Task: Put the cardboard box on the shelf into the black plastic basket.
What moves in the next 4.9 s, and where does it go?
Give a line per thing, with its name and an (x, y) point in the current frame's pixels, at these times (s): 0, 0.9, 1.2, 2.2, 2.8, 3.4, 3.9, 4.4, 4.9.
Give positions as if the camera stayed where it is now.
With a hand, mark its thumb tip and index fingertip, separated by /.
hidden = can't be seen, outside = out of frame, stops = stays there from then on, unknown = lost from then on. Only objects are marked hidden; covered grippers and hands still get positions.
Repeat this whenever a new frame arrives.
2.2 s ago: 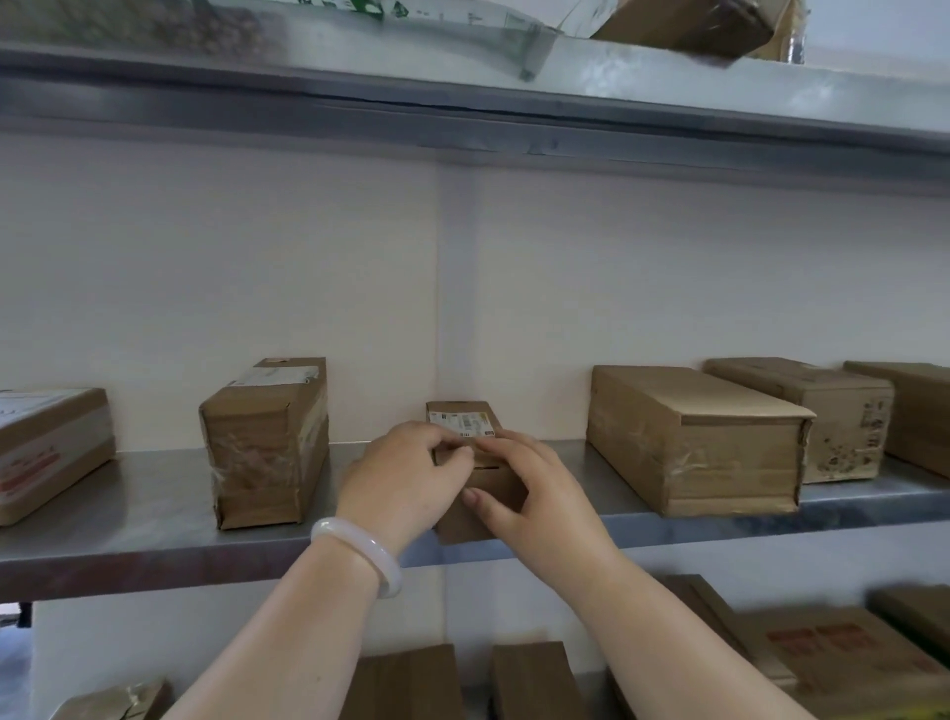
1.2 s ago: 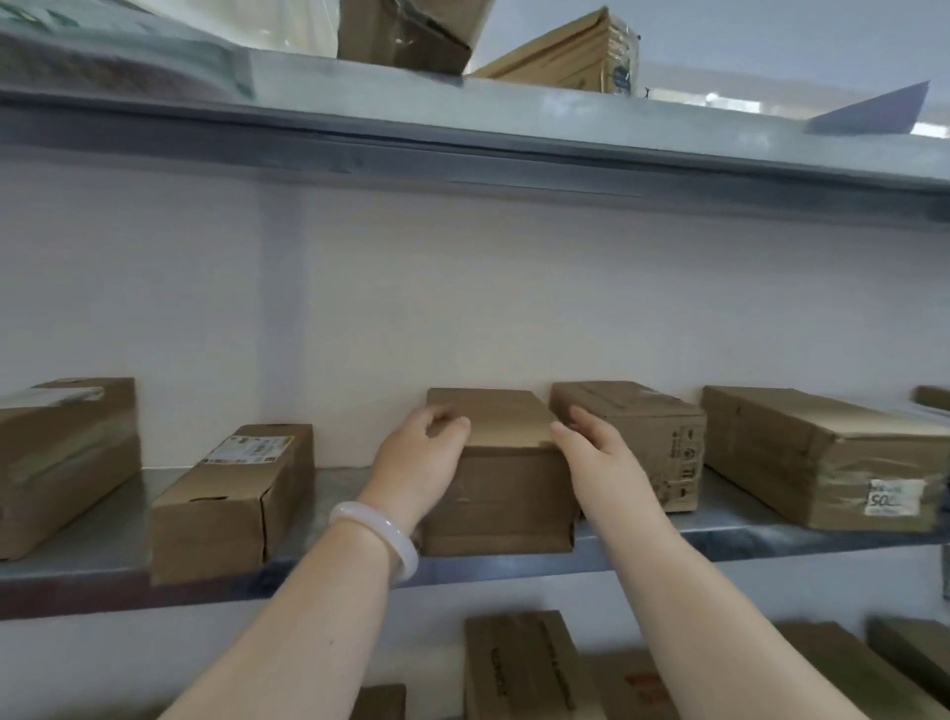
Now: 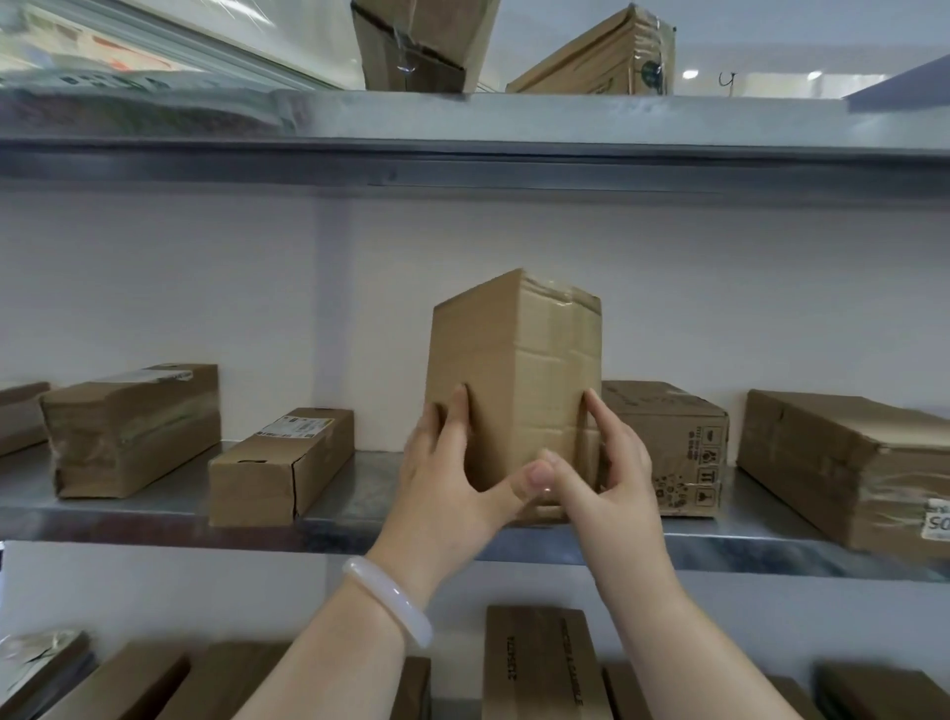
plain cardboard box with green note: (515, 393) (461, 404) (475, 395) (521, 377) hidden hidden hidden hidden hidden
left hand: (548, 466)/(461, 375) (496, 462)/(391, 369) (461, 446)/(388, 360) (477, 461)/(448, 363) unknown
right hand: (538, 452)/(587, 389) (509, 471)/(497, 411) (550, 428)/(557, 379) (528, 476)/(554, 390) unknown

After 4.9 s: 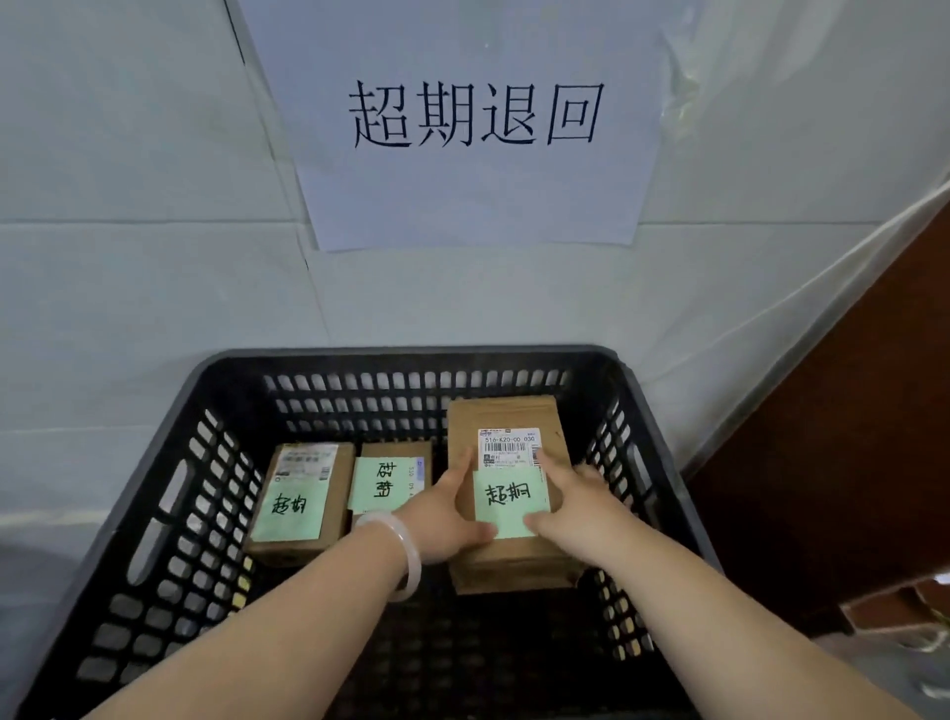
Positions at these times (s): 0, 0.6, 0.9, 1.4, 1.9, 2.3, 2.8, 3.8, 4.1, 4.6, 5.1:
plain cardboard box with green note: (509, 493) (486, 510) (481, 512) (479, 550) (479, 550) hidden hidden hidden hidden hidden hidden
left hand: (492, 526)/(467, 441) (470, 552)/(448, 465) (459, 554)/(441, 471) (407, 508)/(386, 409) outside unknown
right hand: (523, 515)/(539, 440) (499, 553)/(510, 462) (494, 554)/(504, 466) (423, 538)/(443, 428) outside unknown

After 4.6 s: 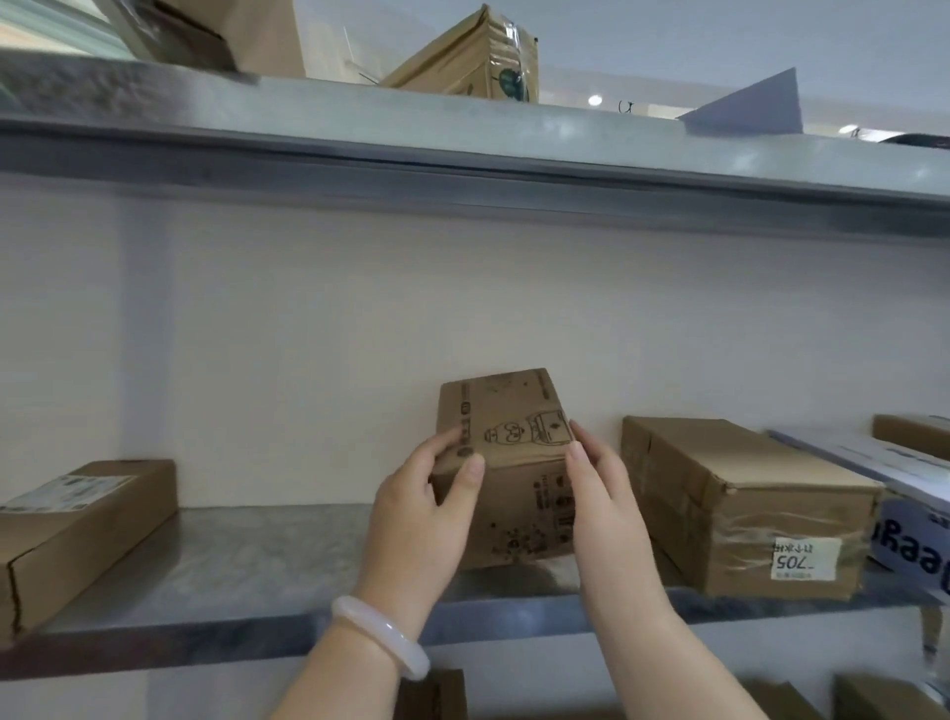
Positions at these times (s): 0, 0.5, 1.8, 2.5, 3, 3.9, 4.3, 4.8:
cardboard box with black printed drawings: (508, 468) (513, 437) (388, 494) (411, 499) stops
cardboard box with 705 sticker and green note: (750, 505) (750, 505) (750, 505) (750, 505) (766, 507) (785, 460) (733, 449) (759, 451)
left hand: (480, 456)/(464, 423) (534, 471)/(447, 410) (377, 441)/(354, 426) (699, 501)/(667, 424) (745, 473)/(723, 460) (878, 539)/(665, 430) (779, 521)/(624, 430) (783, 510)/(651, 416)
right hand: (571, 444)/(566, 418) (545, 501)/(532, 435) (418, 489)/(433, 422) (730, 471)/(749, 406) (861, 470)/(871, 449) (894, 564)/(858, 474) (847, 526)/(860, 451) (832, 566)/(818, 463)

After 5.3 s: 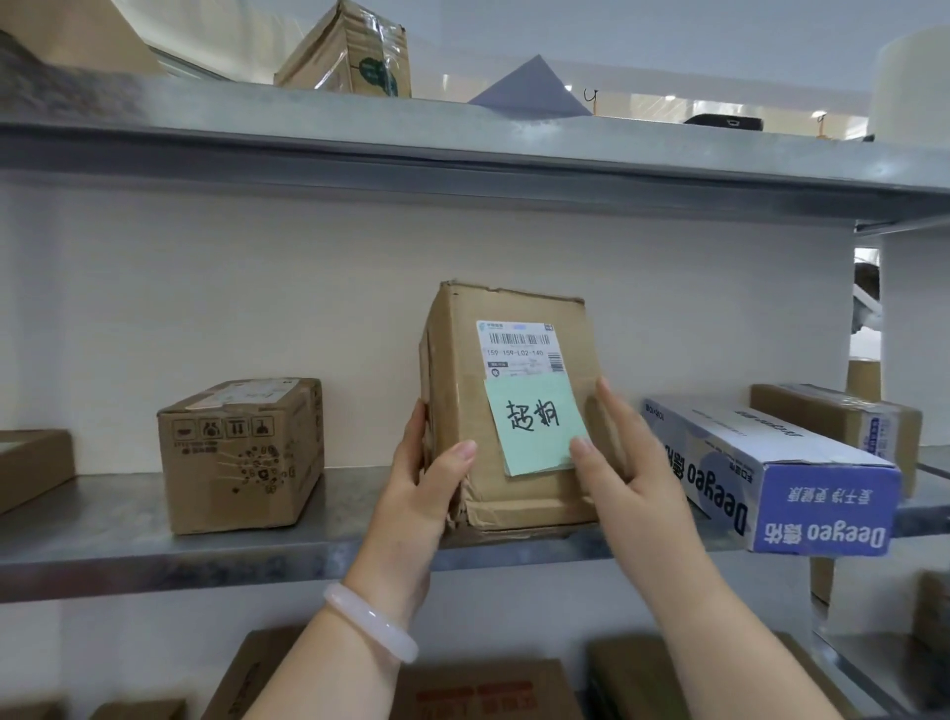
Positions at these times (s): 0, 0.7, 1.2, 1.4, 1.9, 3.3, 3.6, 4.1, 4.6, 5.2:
cardboard box with 705 sticker and green note: (515, 408) (653, 415) hidden hidden hidden hidden hidden hidden hidden hidden
left hand: (481, 453)/(440, 391) (587, 452)/(576, 377) outside unknown
right hand: (571, 439)/(592, 375) (683, 486)/(715, 398) unknown

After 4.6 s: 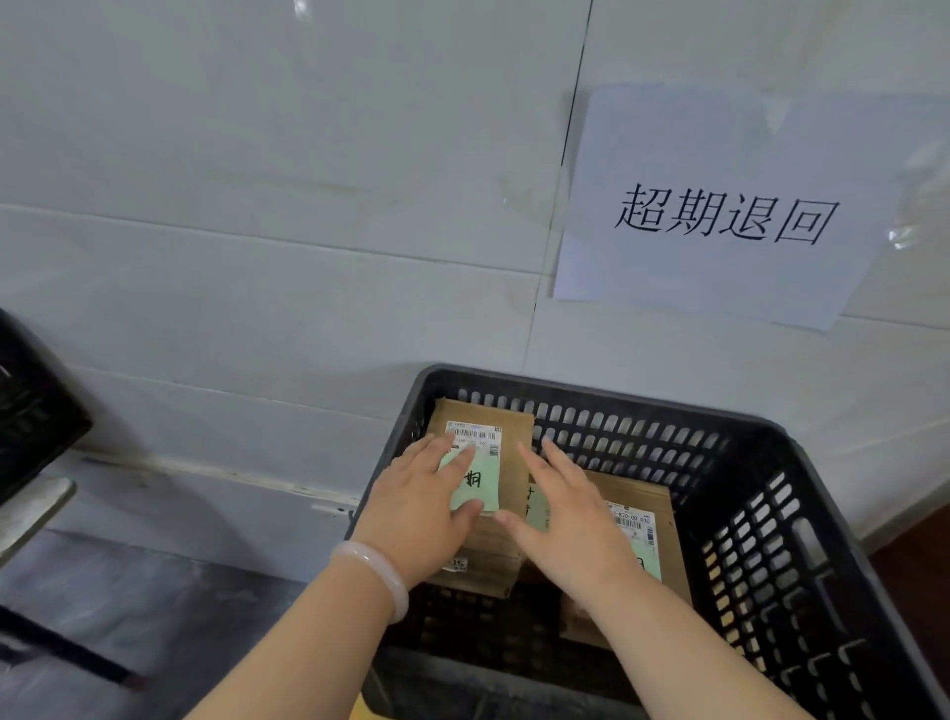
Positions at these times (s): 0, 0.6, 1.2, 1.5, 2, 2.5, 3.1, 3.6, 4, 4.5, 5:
left hand: (479, 492)/(469, 431) outside/(105, 656) unknown
right hand: (493, 508)/(522, 432) outside/(238, 658) unknown

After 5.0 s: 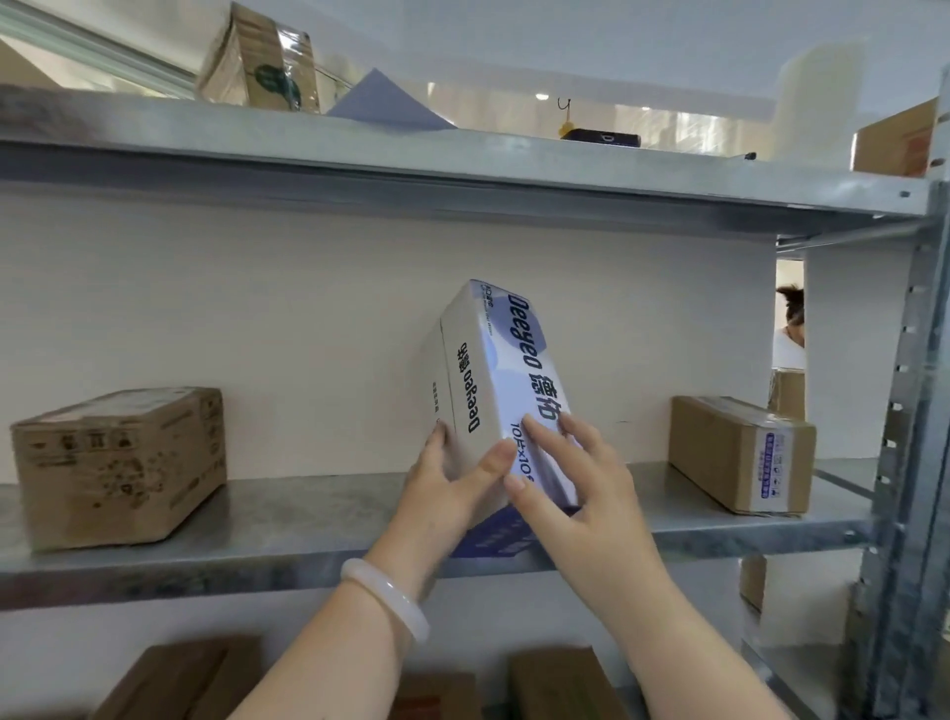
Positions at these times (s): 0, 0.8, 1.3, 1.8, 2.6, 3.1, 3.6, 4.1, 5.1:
blue and white Deeyeo box: (502, 416) (451, 435) (421, 476) (425, 501) (375, 501) stops
small cardboard box with printed tape and blue note: (741, 453) (741, 453) (741, 453) (741, 453) (741, 453) (741, 453) (751, 442) (701, 428) (690, 441)
left hand: (518, 443)/(448, 410) (445, 478)/(392, 412) (362, 472)/(359, 436) (352, 463)/(355, 440) (604, 428)/(589, 351) (777, 461)/(750, 407) (764, 446)/(730, 410) (714, 436)/(650, 424) (718, 492)/(628, 441)
right hand: (512, 473)/(524, 411) (437, 507)/(417, 444) (430, 515)/(439, 444) (428, 482)/(444, 450) (574, 454)/(595, 386) (790, 440)/(822, 392) (771, 451)/(781, 432) (704, 486)/(715, 430) (688, 548)/(743, 459)

